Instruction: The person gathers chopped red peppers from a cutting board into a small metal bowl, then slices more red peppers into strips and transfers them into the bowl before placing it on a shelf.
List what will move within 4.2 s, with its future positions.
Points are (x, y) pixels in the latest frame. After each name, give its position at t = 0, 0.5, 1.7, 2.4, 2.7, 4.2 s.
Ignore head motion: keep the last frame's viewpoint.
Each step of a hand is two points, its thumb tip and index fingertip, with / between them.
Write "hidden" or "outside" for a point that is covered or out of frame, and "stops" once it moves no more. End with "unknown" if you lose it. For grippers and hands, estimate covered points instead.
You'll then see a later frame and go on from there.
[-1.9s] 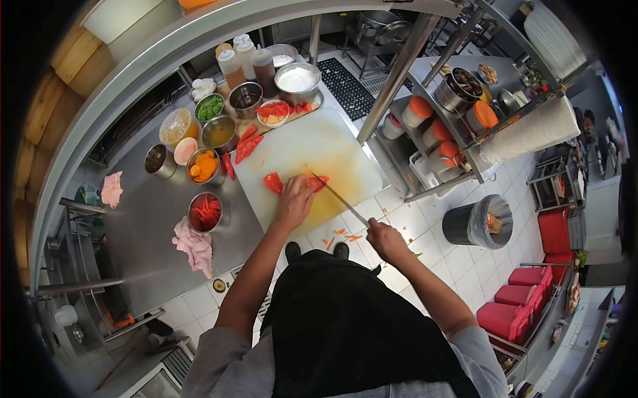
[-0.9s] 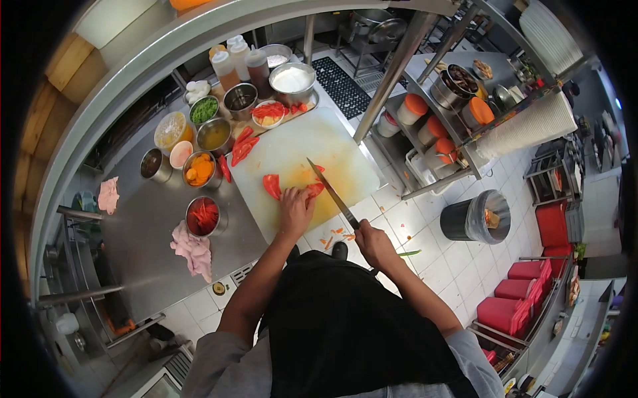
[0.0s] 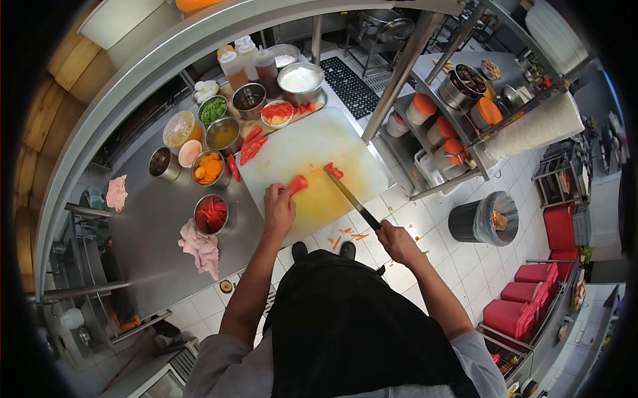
chef's knife with yellow handle: (360, 207) (343, 216) (341, 218) (335, 220) (335, 211) (335, 217)
wide red pepper slice: (296, 185) (310, 196) (307, 198) (302, 200) (307, 196) hidden
red pepper strip: (254, 150) (254, 150) (254, 150) (254, 150) (254, 150) (302, 193)
left hand: (291, 199)/(291, 191) (298, 205)/(303, 198) (301, 206)/(301, 201) (305, 209)/(304, 205) (271, 173)/(267, 162) (302, 208)/(302, 199)
right hand: (378, 234)/(385, 233) (364, 240)/(370, 236) (365, 240)/(371, 237) (355, 241)/(361, 238) (359, 234)/(366, 234) (354, 240)/(362, 239)

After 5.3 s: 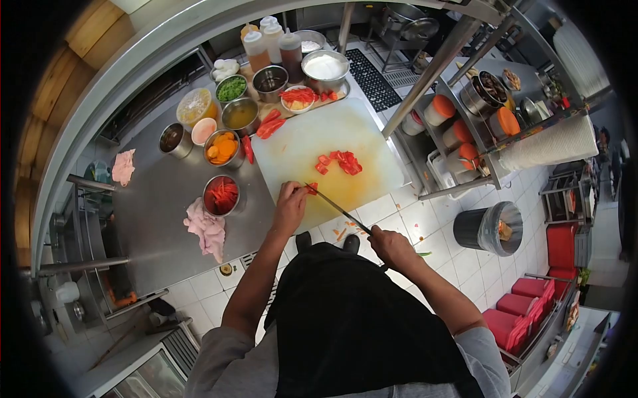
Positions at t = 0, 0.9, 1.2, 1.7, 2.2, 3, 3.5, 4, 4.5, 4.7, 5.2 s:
chef's knife with yellow handle: (348, 215) (364, 196) (354, 209) (355, 203) (350, 199) (343, 204) (345, 216) (345, 220) (366, 192) (360, 195) (353, 206)
red pepper strip: (270, 127) (293, 147) (323, 183) (317, 184) (314, 189) (316, 188) (313, 192) (314, 191) hidden hidden hidden
dark red pepper strip: (248, 149) (248, 149) (248, 149) (248, 149) (248, 149) (248, 149) (248, 149) (248, 148) (265, 150) (312, 181) (315, 181)
left hand: (305, 195)/(306, 190) (289, 161)/(287, 157) (316, 197)/(315, 191) (305, 191)/(308, 186) (304, 193)/(307, 188) (309, 199)/(312, 193) (313, 202)/(313, 195) (254, 158)/(245, 152) (271, 162)/(268, 159) (303, 190)/(304, 182) (302, 191)/(308, 183)
right hand: (369, 240)/(376, 237) (376, 223)/(383, 225) (372, 237)/(379, 236) (374, 227)/(381, 224) (364, 218)/(371, 215) (364, 229)/(371, 227) (364, 243)/(372, 241) (368, 241)/(377, 242) (380, 214)/(387, 216) (377, 223)/(385, 225) (373, 229)/(379, 226)

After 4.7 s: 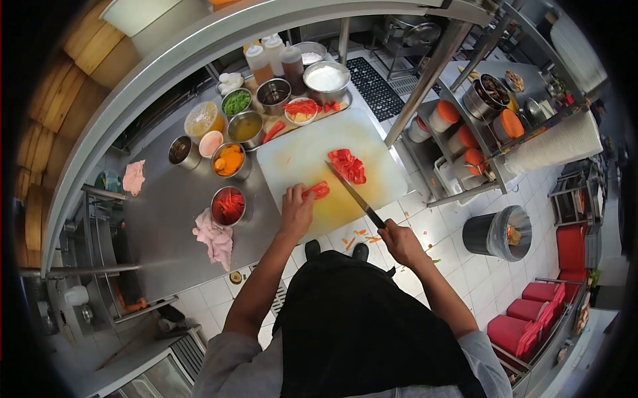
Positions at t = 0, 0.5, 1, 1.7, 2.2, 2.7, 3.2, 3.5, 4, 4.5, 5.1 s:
chef's knife with yellow handle: (363, 204) (357, 215) (348, 218) (352, 219) (349, 220) (345, 222) (342, 224) (358, 204) (360, 210) (350, 212) (345, 214)
long red pepper strip: (273, 131) (273, 131) (273, 131) (273, 131) (273, 131) (273, 131) (278, 127) (282, 128) (318, 188) stops
left hand: (307, 201)/(309, 192) (306, 201)/(312, 194) (313, 206)/(312, 200) (303, 202)/(309, 196) (316, 207)/(313, 199) (316, 206)/(313, 200) (277, 135)/(276, 128) (278, 133)/(277, 134) (314, 196)/(316, 187) (303, 194)/(309, 187) (312, 204)/(311, 198)
right hand: (380, 232)/(388, 233) (377, 237)/(383, 234) (364, 243)/(374, 242) (372, 243)/(379, 239) (367, 246)/(375, 244) (364, 248)/(372, 245) (366, 248)/(374, 249) (372, 228)/(380, 230) (377, 239)/(386, 242) (365, 235)/(372, 233) (360, 238)/(369, 239)

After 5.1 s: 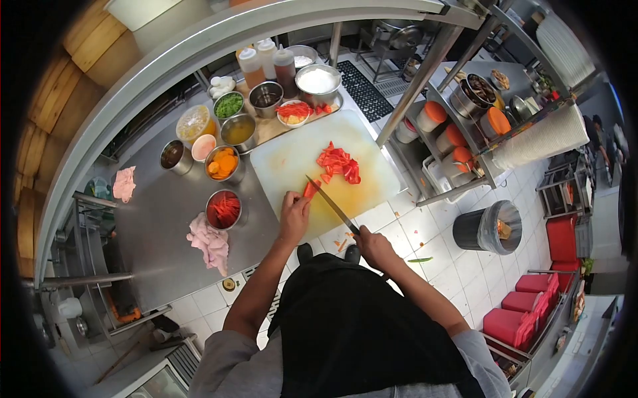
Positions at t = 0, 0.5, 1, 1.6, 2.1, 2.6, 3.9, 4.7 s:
chef's knife with yellow handle: (341, 214) (349, 216) (341, 212) (344, 210) (346, 216) (346, 208) (339, 220) (333, 194)
small red pepper piece: (319, 110) (319, 110) (319, 110) (319, 110) (319, 110) (319, 110) hidden (316, 181)
left hand: (307, 205)/(307, 199) (297, 202)/(302, 196) (306, 202)/(304, 196) (300, 201)/(303, 193) (299, 202)/(303, 193) (303, 198)/(306, 191) (320, 107)/(319, 111) (313, 191)/(311, 188)
right hand: (357, 237)/(365, 238) (368, 239)/(376, 235) (360, 238)/(368, 237) (363, 234)/(370, 231) (368, 240)/(375, 236) (361, 232)/(369, 232) (355, 241)/(360, 241) (345, 219)/(353, 221)

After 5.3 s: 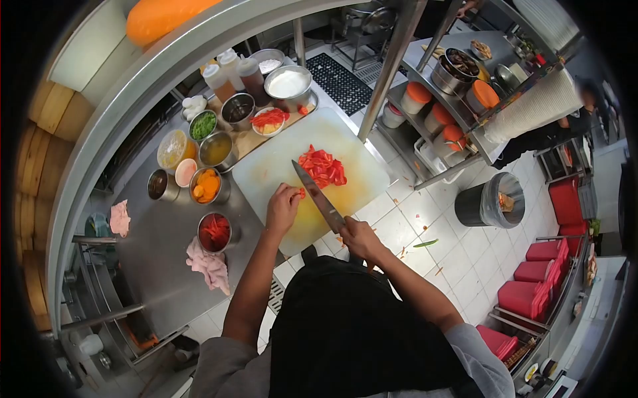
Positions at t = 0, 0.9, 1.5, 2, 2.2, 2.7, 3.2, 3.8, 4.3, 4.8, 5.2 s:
chef's knife with yellow handle: (325, 206) (328, 222) (337, 219) (334, 218) (334, 215) (333, 202) (312, 201) (318, 207) (325, 219) (332, 217) (327, 204)
small red pepper chunk: (303, 109) (303, 109) (303, 109) (303, 109) (303, 109) (303, 109) (303, 109) (303, 109) (303, 109) (303, 115) (300, 194)
left hand: (298, 196)/(298, 192) (299, 200)/(299, 198) (291, 118)/(290, 112) (289, 116)/(287, 116) (293, 113)/(294, 109) (295, 195)/(293, 190) (296, 197)/(295, 194) (297, 196)/(296, 193) (302, 120)/(303, 114) (301, 117)/(301, 117) (299, 199)/(298, 192)
right hand: (342, 227)/(346, 229) (345, 242)/(352, 241) (356, 242)/(360, 241) (352, 240)/(357, 239) (354, 235)/(359, 234) (353, 228)/(359, 226) (332, 223)/(338, 218) (340, 226)/(345, 224) (345, 242)/(351, 241) (350, 237)/(356, 238) (345, 227)/(353, 227)

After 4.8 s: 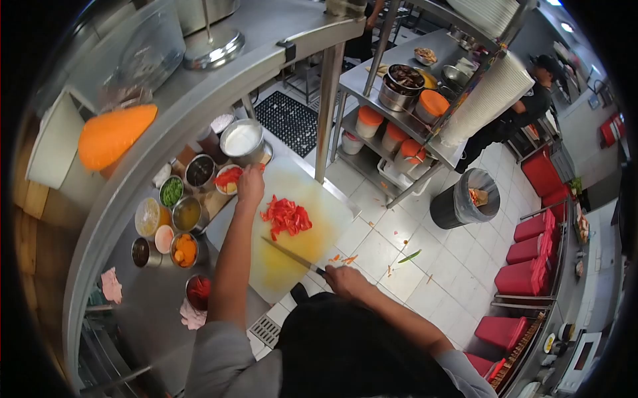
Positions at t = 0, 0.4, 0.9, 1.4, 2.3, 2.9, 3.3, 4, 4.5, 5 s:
chef's knife with yellow handle: (304, 262) (297, 251) (285, 249) (301, 265) (310, 186) (323, 204) stops
small metal bowl of red pepper strips: (198, 292) (198, 292) (198, 292) (198, 292) (203, 293) (271, 247) (447, 217) (485, 108) (479, 102) hidden
empty small metal bowl: hidden hidden hidden hidden hidden hidden hidden (467, 107) (468, 110) (485, 169)
small red pepper chunk: (260, 168) (270, 245) (267, 242) (266, 241) (258, 235) hidden hidden hidden hidden hidden
left hand: (258, 171)/(258, 170) (270, 250)/(268, 244) (266, 247)/(264, 243) (264, 246)/(263, 243) (215, 299)/(201, 297) (265, 276)/(261, 265) (427, 233)/(434, 221) (415, 239)/(406, 232) (421, 237)/(410, 230) (461, 209)/(442, 190)
right hand: (325, 276)/(331, 275) (318, 268)/(326, 267) (303, 265)/(310, 261) (319, 280)/(325, 276) (326, 210)/(327, 205) (385, 261)/(377, 233) (444, 242)/(448, 229) (484, 117)/(483, 115) (471, 122)/(470, 113) (492, 177)/(489, 174)

